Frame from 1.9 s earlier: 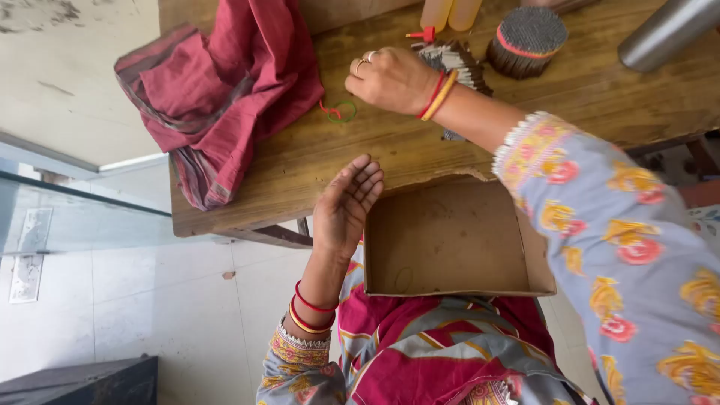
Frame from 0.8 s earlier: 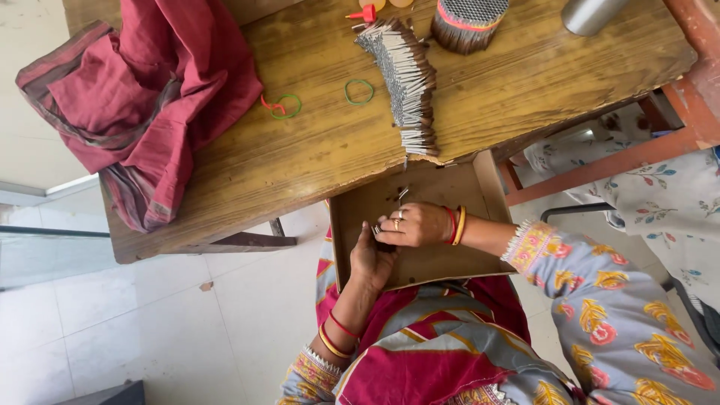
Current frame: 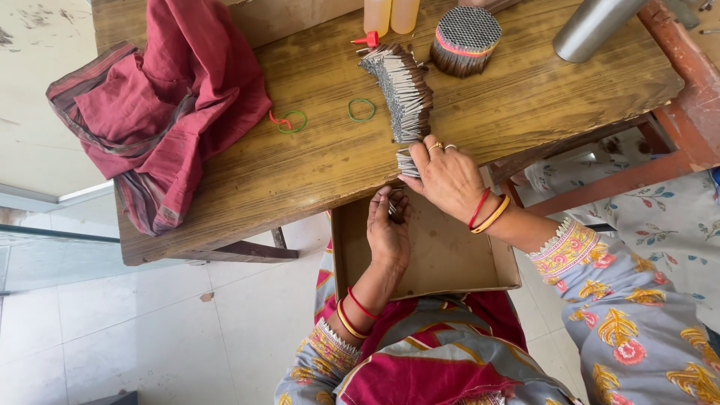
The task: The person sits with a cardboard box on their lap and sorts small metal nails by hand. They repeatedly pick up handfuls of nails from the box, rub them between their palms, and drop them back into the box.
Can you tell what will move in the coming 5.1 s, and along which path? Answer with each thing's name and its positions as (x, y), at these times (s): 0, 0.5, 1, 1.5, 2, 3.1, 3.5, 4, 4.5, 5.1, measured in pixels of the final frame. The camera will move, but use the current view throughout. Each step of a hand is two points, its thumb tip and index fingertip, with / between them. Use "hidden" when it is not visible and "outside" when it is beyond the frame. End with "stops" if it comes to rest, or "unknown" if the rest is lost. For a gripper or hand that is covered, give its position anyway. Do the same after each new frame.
handful of small metal brush tips (nails): (395, 207) (392, 222) (399, 262) (386, 246) (387, 250) (384, 259) (376, 259) (379, 253) (389, 255) (388, 255)
left hand: (382, 198)/(387, 189) (368, 217)/(392, 203) (389, 239)/(409, 246) (374, 234)/(386, 229) (383, 240)/(385, 234) (376, 244)/(386, 245) (366, 245)/(372, 242) (385, 248)/(384, 237) (381, 242)/(392, 232) (400, 254)/(393, 230)
right hand: (403, 178)/(421, 151) (395, 239)/(404, 208) (394, 236)/(385, 231) (398, 255)/(382, 251) (390, 281)/(381, 226) (402, 210)/(401, 206) (401, 228)/(400, 219) (401, 232)/(386, 227) (405, 242)/(384, 236) (398, 226)/(392, 203)

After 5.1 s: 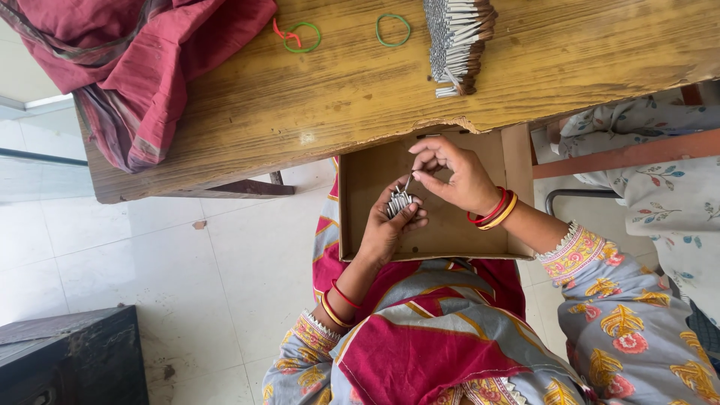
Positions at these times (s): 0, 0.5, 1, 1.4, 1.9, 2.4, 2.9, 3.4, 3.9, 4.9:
handful of small metal brush tips (nails): (399, 205) (387, 200) (377, 198) (378, 203) (383, 206) (342, 207) (386, 206) (386, 216) (306, 204) (404, 152)
left hand: (413, 205)/(407, 178) (394, 195)/(392, 183) (385, 191)/(377, 183) (386, 197)/(380, 185) (390, 200)/(389, 191) (347, 197)/(343, 185) (396, 201)/(388, 191) (379, 199)/(389, 192) (302, 194)/(295, 181) (412, 141)/(408, 126)
right hand: (418, 176)/(415, 149) (408, 144)/(407, 135) (401, 203)/(405, 199) (408, 137)/(399, 122) (422, 158)/(417, 152) (363, 207)/(361, 202) (461, 141)/(456, 129) (404, 214)/(392, 209) (393, 238)/(394, 231) (458, 45)/outside

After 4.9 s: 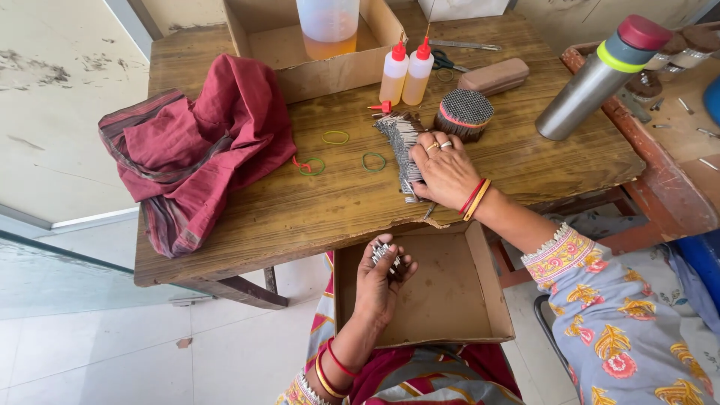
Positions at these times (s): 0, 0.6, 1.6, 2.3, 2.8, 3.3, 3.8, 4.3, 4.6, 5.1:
handful of small metal brush tips (nails): (387, 258) (378, 211) (396, 303) (403, 301) (392, 285) (391, 267) (378, 263) (401, 292) (393, 287) (415, 290)
single metal brush tip (nail): hidden hidden (392, 208) (392, 208) (392, 208) (392, 208) (389, 234) hidden hidden hidden
left hand: (392, 249)/(389, 238) (387, 200)/(374, 189) (419, 310)/(411, 271) (418, 304)/(398, 261) (398, 279)/(392, 267) (399, 262)/(390, 249) (382, 256)/(374, 245) (415, 291)/(403, 258) (410, 284)/(401, 272) (425, 284)/(420, 269)
right hand: (416, 186)/(418, 156) (399, 200)/(405, 170) (406, 347)/(392, 289) (412, 295)/(408, 285) (420, 266)/(418, 254) (404, 249)/(406, 243) (400, 245)/(405, 237) (404, 325)/(390, 273) (423, 275)/(419, 260) (435, 258)/(412, 245)

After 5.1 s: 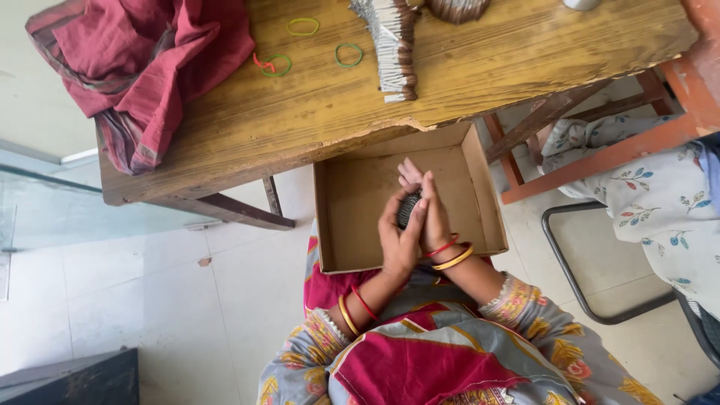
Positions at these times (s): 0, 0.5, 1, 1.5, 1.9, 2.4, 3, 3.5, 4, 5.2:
handful of small metal brush tips (nails): (411, 210) (433, 198) (417, 194) (424, 211) (419, 211) (425, 221) (426, 224) (419, 210) (412, 200) (425, 206)
left hand: (421, 204)/(417, 188) (434, 197)/(437, 175) (414, 183)/(413, 162) (419, 198)/(420, 176) (416, 195)/(416, 172) (420, 201)/(423, 178) (414, 194)/(411, 169) (421, 194)/(422, 172) (410, 174)/(405, 153) (420, 180)/(414, 157)
right hand: (435, 175)/(411, 161) (440, 173)/(423, 156) (434, 175)/(423, 153) (439, 186)/(408, 174) (426, 185)/(410, 171) (434, 192)/(422, 175) (435, 186)/(421, 168) (423, 186)/(405, 172) (419, 185)/(404, 175) (436, 170)/(421, 151)

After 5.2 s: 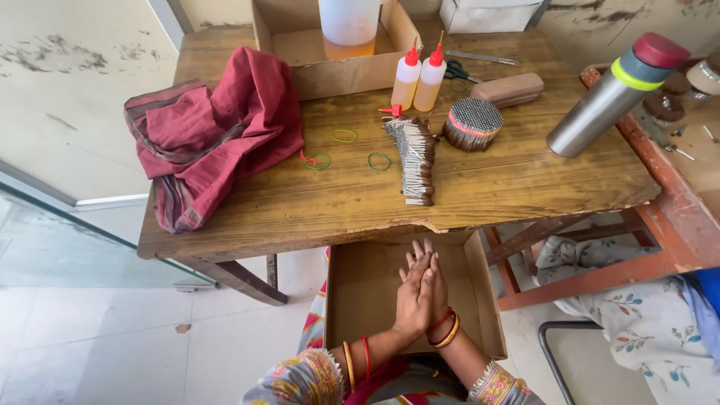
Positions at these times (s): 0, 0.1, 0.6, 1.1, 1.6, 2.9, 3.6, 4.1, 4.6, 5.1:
handful of small metal brush tips (nails): (428, 289) (415, 281) (415, 283) (425, 294) (424, 287) (420, 300) (424, 302) (431, 307) (429, 307) (434, 302)
left hand: (424, 264)/(419, 243) (421, 258)/(419, 241) (412, 257)/(408, 243) (420, 255)/(417, 236) (425, 257)/(422, 241) (414, 269)/(410, 250) (420, 272)/(414, 253) (429, 284)/(425, 261) (430, 291)/(422, 270) (438, 286)/(435, 263)
right hand: (438, 257)/(425, 239) (421, 263)/(407, 255) (421, 263)/(406, 255) (432, 263)/(419, 248) (436, 256)/(421, 243) (428, 275)/(414, 261) (431, 277)/(414, 264) (432, 272)/(416, 261) (428, 273)/(413, 261) (433, 270)/(415, 256)

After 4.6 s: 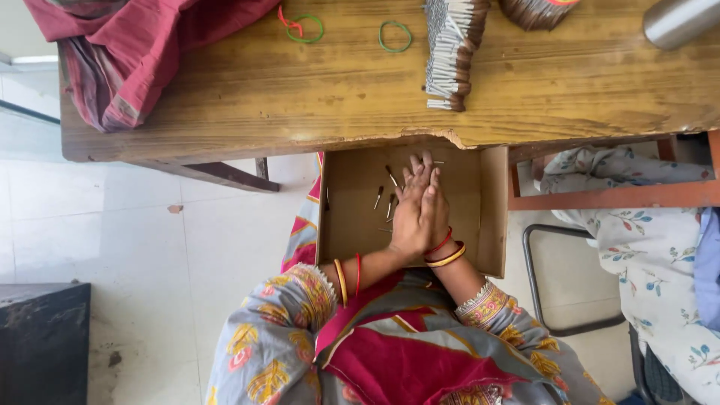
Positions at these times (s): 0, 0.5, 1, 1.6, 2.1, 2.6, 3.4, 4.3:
left hand: (432, 194)/(427, 167) (444, 190)/(444, 162) (434, 183)/(431, 154) (420, 166)/(413, 144) (428, 185)/(423, 157) (434, 180)/(428, 150) (423, 173)/(417, 147) (411, 144)/(404, 127)

